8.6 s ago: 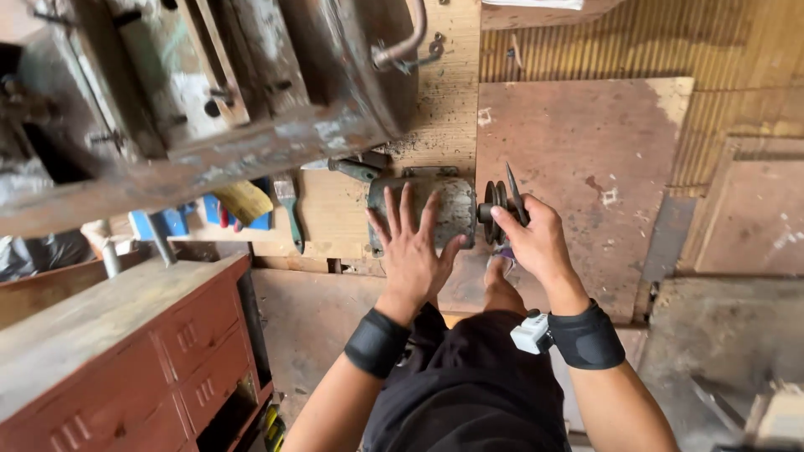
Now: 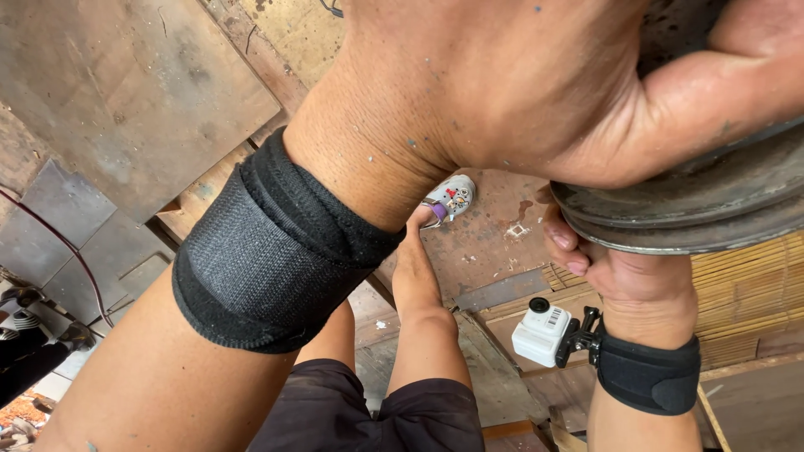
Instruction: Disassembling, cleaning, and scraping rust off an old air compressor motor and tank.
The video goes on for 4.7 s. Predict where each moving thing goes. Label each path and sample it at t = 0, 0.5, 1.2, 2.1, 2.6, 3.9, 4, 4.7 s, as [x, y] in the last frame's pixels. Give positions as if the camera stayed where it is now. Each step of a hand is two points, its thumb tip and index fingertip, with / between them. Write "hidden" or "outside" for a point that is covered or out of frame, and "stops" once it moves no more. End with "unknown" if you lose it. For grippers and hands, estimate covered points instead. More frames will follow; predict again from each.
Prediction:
grey electric motor with pulley: hidden hidden outside outside [793, 29] [647, 97] [668, 97] [749, 96]
black needle-nose pliers: hidden [603, 241] [568, 223] [725, 251] outside outside stops
right hand: [600, 193]/[559, 188] [549, 207]/[556, 211] [563, 232]/[576, 202] [741, 273]/[729, 268] outside [770, 214]/[708, 140] [760, 236]/[717, 152] [656, 360]/[648, 305]

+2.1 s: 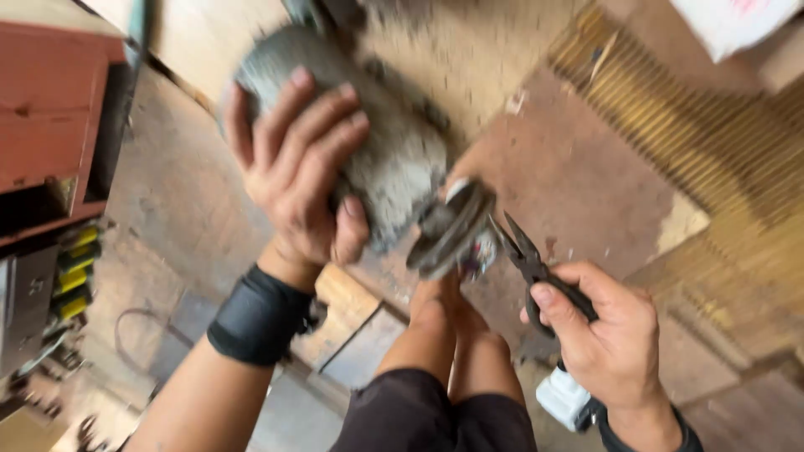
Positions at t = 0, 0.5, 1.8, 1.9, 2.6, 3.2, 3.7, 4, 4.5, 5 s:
grey electric motor with pulley: [352, 144] [327, 157] [317, 186] [328, 185] [364, 178] [356, 154] [369, 147] [373, 147] [365, 153] [366, 150]
black needle-nose pliers: [538, 274] [510, 141] [458, 57] stops
left hand: [352, 199]/[359, 123] [341, 211]/[348, 136] [344, 230]/[351, 156] [347, 234]/[359, 161] [368, 223]/[365, 158] [364, 212]/[354, 144] [368, 207]/[360, 141] [377, 209]/[369, 143] [368, 217]/[368, 147] [373, 209]/[377, 143]
right hand: [539, 287]/[541, 286] [514, 158]/[507, 144] [467, 234]/[456, 198] [472, 249]/[466, 204] [461, 355]/[457, 314] [470, 246]/[487, 194] [444, 267]/[477, 204] [472, 256]/[486, 206] [432, 289]/[500, 204] [427, 288]/[467, 235]

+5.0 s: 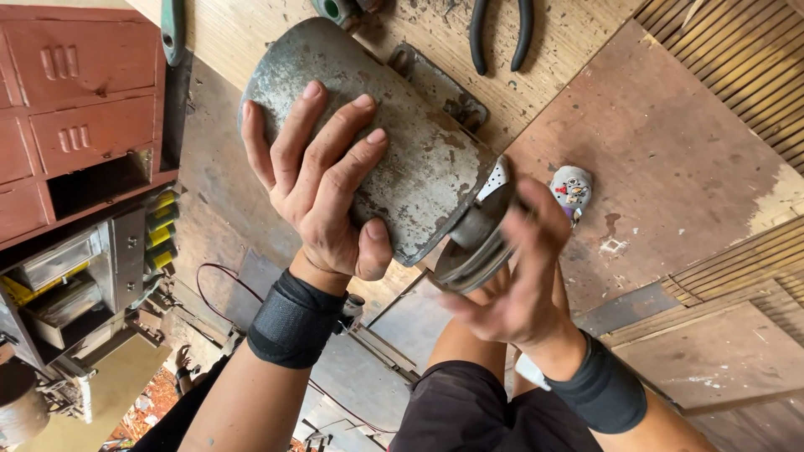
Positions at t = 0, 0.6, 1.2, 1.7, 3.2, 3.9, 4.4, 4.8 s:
grey electric motor with pulley: [371, 141] [355, 128] [342, 159] [334, 166] [366, 128] [354, 119] stops
left hand: [373, 210]/[382, 133] [352, 214]/[352, 128] [334, 233]/[347, 144] [328, 234]/[342, 147] [336, 192]/[376, 104] [318, 184]/[365, 99] [305, 177]/[361, 92] [307, 175]/[361, 89]
right hand: [443, 285]/[485, 232] [517, 222]/[492, 216] [406, 302]/[493, 206] [404, 298]/[478, 223] [417, 268]/[485, 206] [408, 275]/[486, 190] [410, 270]/[494, 188] [406, 275]/[488, 185]

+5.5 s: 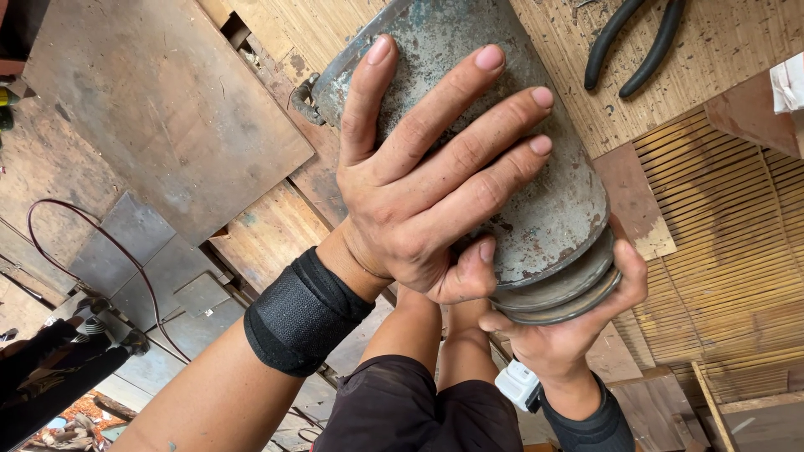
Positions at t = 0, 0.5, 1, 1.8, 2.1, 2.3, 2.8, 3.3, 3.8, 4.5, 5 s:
grey electric motor with pulley: [477, 138] [483, 139] [480, 147] [485, 143] [498, 142] [493, 136] [504, 128] [506, 147] [510, 151] [485, 159] [490, 161]
left hand: [470, 239]/[538, 131] [483, 236]/[551, 133] [483, 233]/[535, 133] [507, 226]/[540, 120] [505, 222]/[545, 123] [510, 220]/[547, 116] [524, 211]/[553, 111] [509, 209]/[551, 116] [503, 203]/[563, 120] [499, 209]/[536, 128] [498, 206]/[538, 128]
right hand: [484, 324]/[617, 254] [477, 276]/[610, 265] [518, 314]/[596, 233] [611, 267]/[566, 231] [509, 322]/[694, 272] [499, 298]/[634, 242] [561, 256]/[517, 266] [524, 316]/[677, 270] [500, 276]/[616, 259] [544, 309]/[603, 260] [512, 299]/[629, 270]

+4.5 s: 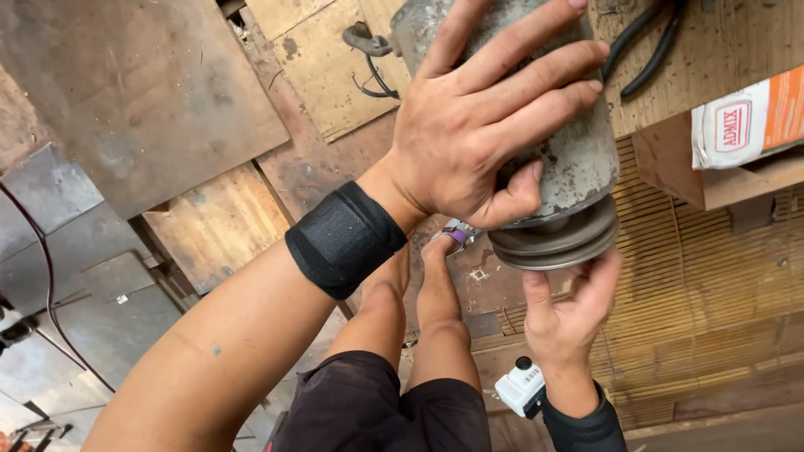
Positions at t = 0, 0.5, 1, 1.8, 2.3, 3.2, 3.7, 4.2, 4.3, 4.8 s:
grey electric motor with pulley: [521, 100] [514, 111] [540, 116] [524, 111] [542, 111] [562, 102] [560, 90] [555, 111] [544, 116] [526, 132]
black needle-nose pliers: [647, 38] [647, 38] [647, 38] [652, 103] [658, 179] [599, 277] [608, 273] [613, 274] [609, 278] [602, 272]
left hand: [527, 155]/[580, 75] [517, 156]/[580, 77] [515, 152]/[586, 82] [497, 150]/[561, 81] [498, 133]/[569, 75] [544, 147]/[588, 78] [543, 146]/[582, 88] [529, 153]/[571, 99] [526, 157]/[568, 104] [501, 166]/[562, 108]
right hand: [532, 271]/[588, 232] [501, 260]/[624, 236] [627, 280]/[616, 213] [630, 141]/[670, 111] [655, 208]/[649, 199] [600, 314]/[570, 281] [629, 307]/[580, 283] [633, 303]/[585, 283] [628, 300]/[581, 283] [624, 279]/[568, 275]

